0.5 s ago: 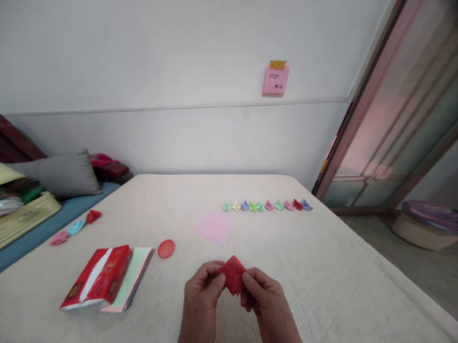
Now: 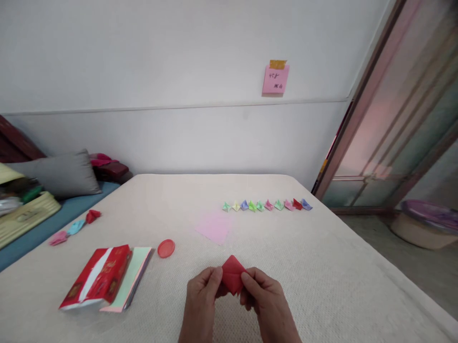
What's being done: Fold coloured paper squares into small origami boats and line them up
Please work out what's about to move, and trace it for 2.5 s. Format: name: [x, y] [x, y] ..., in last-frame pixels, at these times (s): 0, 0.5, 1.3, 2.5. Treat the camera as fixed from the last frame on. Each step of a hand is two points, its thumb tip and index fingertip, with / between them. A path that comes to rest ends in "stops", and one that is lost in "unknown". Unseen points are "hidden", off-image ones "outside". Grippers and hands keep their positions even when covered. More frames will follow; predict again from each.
left hand: [223, 266]/[227, 287] [227, 267]/[232, 284] [227, 281]/[235, 279] [229, 286]/[242, 287]

